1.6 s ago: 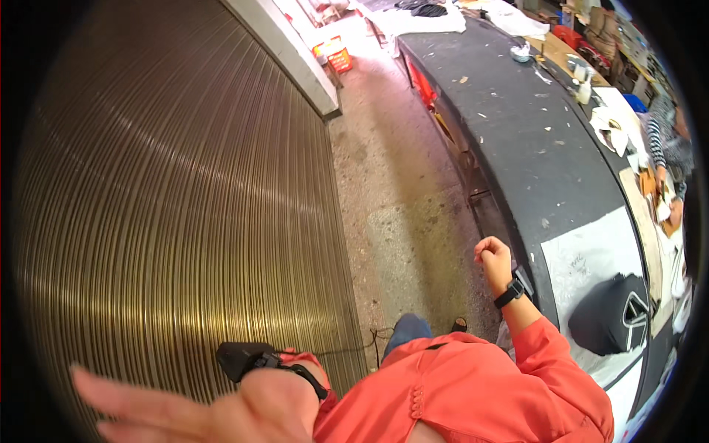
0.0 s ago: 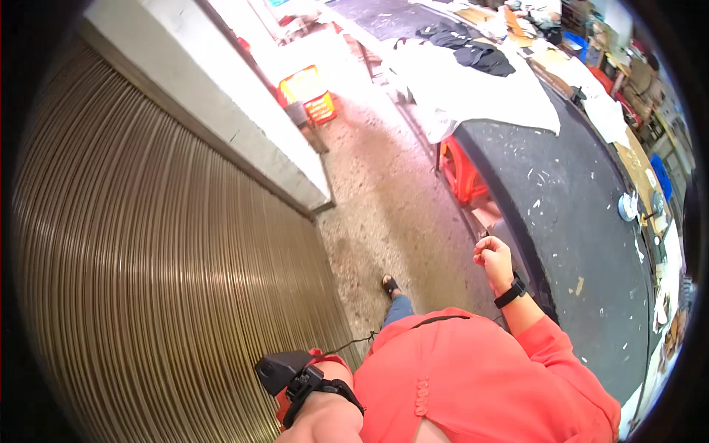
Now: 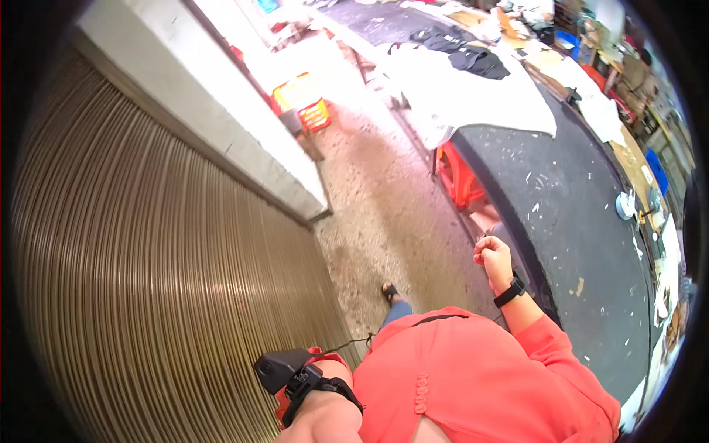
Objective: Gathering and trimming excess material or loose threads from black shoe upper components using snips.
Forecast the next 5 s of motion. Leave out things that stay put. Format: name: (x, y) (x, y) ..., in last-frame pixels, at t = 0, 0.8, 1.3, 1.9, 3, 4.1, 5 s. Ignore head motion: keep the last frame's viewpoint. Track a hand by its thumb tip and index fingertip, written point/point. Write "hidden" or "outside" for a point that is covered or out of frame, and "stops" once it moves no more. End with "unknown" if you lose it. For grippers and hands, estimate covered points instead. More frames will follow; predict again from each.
large stack of black shoe uppers: (439, 40) (439, 40) (439, 40) (439, 40) (437, 33) (440, 33) (466, 79)
left hand: outside (304, 122)/(316, 123) (325, 81)/(333, 85) (355, 53)/(362, 57) (362, 39)/(365, 42) (382, 37)/(385, 42) (381, 39)/(384, 45)
right hand: (481, 255)/(477, 247) (405, 133)/(400, 128) (413, 87)/(410, 83) (419, 48)/(419, 47) (418, 33)/(421, 30) (447, 34)/(448, 28) (477, 62)/(485, 75)

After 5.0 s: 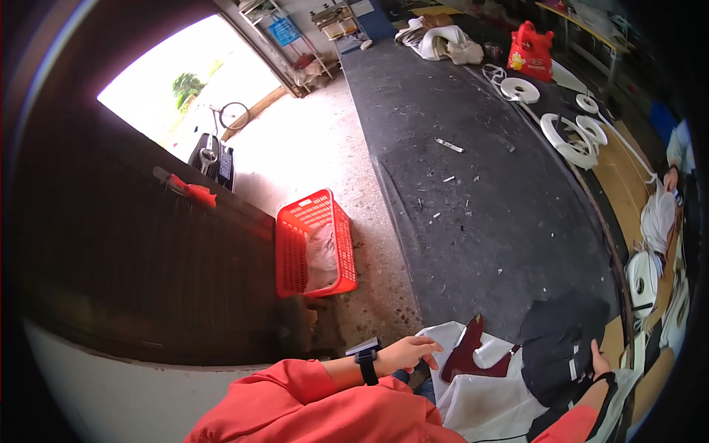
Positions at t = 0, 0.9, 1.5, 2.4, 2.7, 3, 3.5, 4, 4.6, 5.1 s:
large stack of black shoe uppers: (563, 346) (561, 353) (574, 383) (481, 373) (500, 369) (507, 363) (485, 385) hidden hidden hidden
smaller stack of black shoe uppers: (573, 426) (573, 426) (573, 426) (573, 426) (573, 426) (573, 426) (573, 426) (573, 413) (570, 417) (571, 406)
left hand: (437, 344)/(441, 351) (440, 359)/(445, 364) (521, 386)/(536, 374) (477, 339)/(495, 356) (507, 328)/(523, 351) (513, 339)/(524, 363) (485, 349)/(486, 373) unknown
right hand: (595, 341)/(590, 349) (591, 353)/(595, 345) (550, 406)/(574, 416) (416, 400)/(450, 392) (434, 418)/(480, 414) outside outside (576, 413)/(586, 423) (591, 412)/(607, 408) (603, 394)/(602, 400)

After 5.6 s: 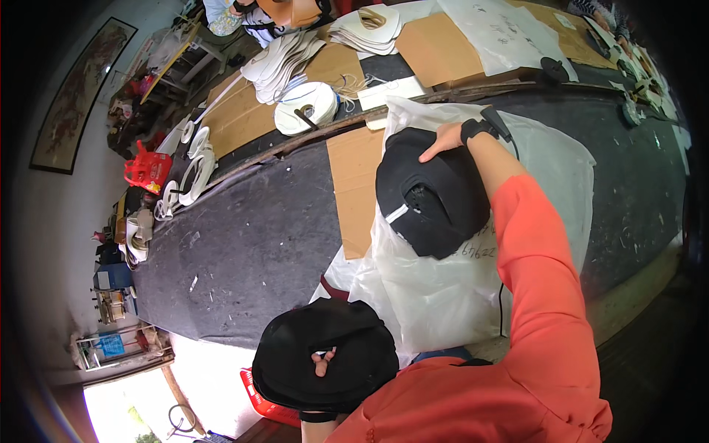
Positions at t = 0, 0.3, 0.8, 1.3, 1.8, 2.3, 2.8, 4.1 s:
large stack of black shoe uppers: (325, 354) (327, 351) (335, 360) (361, 400) outside (610, 419) hidden hidden
smaller stack of black shoe uppers: (430, 193) (427, 196) (433, 255) (385, 381) (546, 441) (618, 421) hidden hidden
left hand: (293, 358)/(315, 361) (296, 356)/(319, 356) (306, 353)/(332, 352) (350, 360)/(380, 355) unknown
right hand: (424, 163)/(444, 144) (421, 180)/(436, 149) (450, 269)/(477, 222) (394, 423)/(394, 424) outside/(548, 430) (617, 420)/(623, 405) unknown

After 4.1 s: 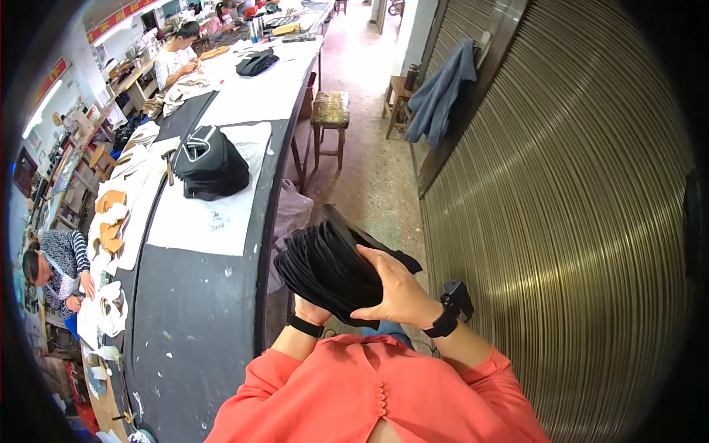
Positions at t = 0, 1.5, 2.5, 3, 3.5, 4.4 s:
large stack of black shoe uppers: (319, 277) (299, 76) (297, 67) (286, 70) (292, 126) (252, 137)
smaller stack of black shoe uppers: (354, 255) (319, 68) (297, 59) (280, 60) (281, 122) (265, 127)
right hand: (355, 313)/(361, 248) (325, 73)/(318, 54) (322, 60)/(300, 52) (311, 62)/(286, 59) (299, 96)/(271, 116) (255, 126)/(254, 132)

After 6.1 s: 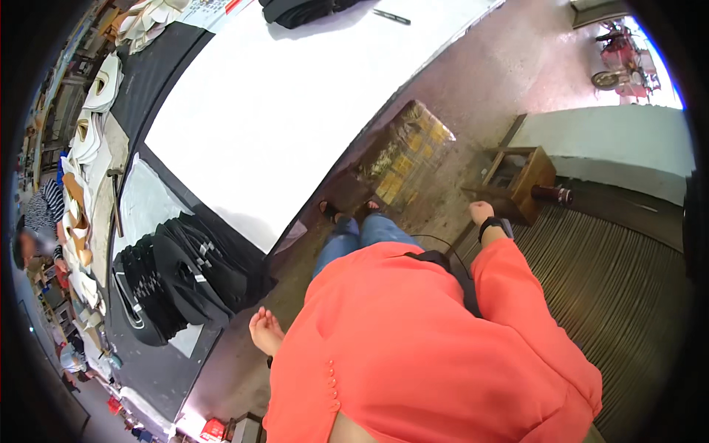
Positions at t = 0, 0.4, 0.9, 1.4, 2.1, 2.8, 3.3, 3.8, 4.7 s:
black thread snips: (391, 17) (391, 17) (391, 17) (391, 17) (400, 17) (399, 34) (387, 24) (410, 14) (417, 15)
left hand: (262, 318)/(255, 312) (274, 339)/(276, 335) (282, 307)/(285, 303) (340, 290)/(343, 288) (373, 326)/(368, 321) (540, 97)/(496, 47) (541, 114)/(511, 8) (436, 256)/(424, 156) (394, 179)/(373, 70)
right hand: (468, 202)/(470, 204) (482, 212)/(483, 214) (496, 187)/(497, 188) (493, 31)/(498, 35) (398, 21)/(394, 25) (394, 40)/(393, 38) (392, 35)/(393, 36) (400, 19)/(406, 26) (408, 20)/(412, 26)

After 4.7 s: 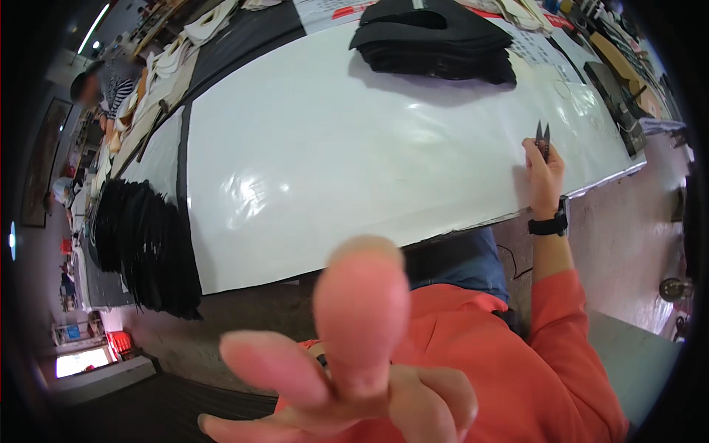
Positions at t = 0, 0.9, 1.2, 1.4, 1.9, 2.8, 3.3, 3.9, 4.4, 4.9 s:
black thread snips: (543, 142) (541, 144) (541, 140) (545, 138) (535, 141) (514, 45) (502, 102) (478, 178) (606, 137) (598, 121)
single black shoe upper: (434, 22) (434, 22) hidden hidden hidden (447, 29) (429, 14) (435, 137) (447, 156) (447, 156)
left hand: (215, 425)/(180, 290) (480, 211)/(488, 200) (561, 300)/(559, 290) (581, 349)/(593, 339) (550, 386)/(573, 370) (431, 227)/(440, 215) (436, 223)/(443, 215) (438, 245)/(446, 239) (420, 240)/(431, 228) (414, 238)/(425, 227)
right hand: (528, 142)/(528, 154) (524, 143)/(523, 152) (522, 142)/(524, 154) (526, 137)/(528, 150) (519, 141)/(518, 149) (502, 48)/(509, 41) (468, 26)/(462, 20) (488, 174)/(484, 168) (595, 132)/(598, 134) (594, 125)/(596, 120)

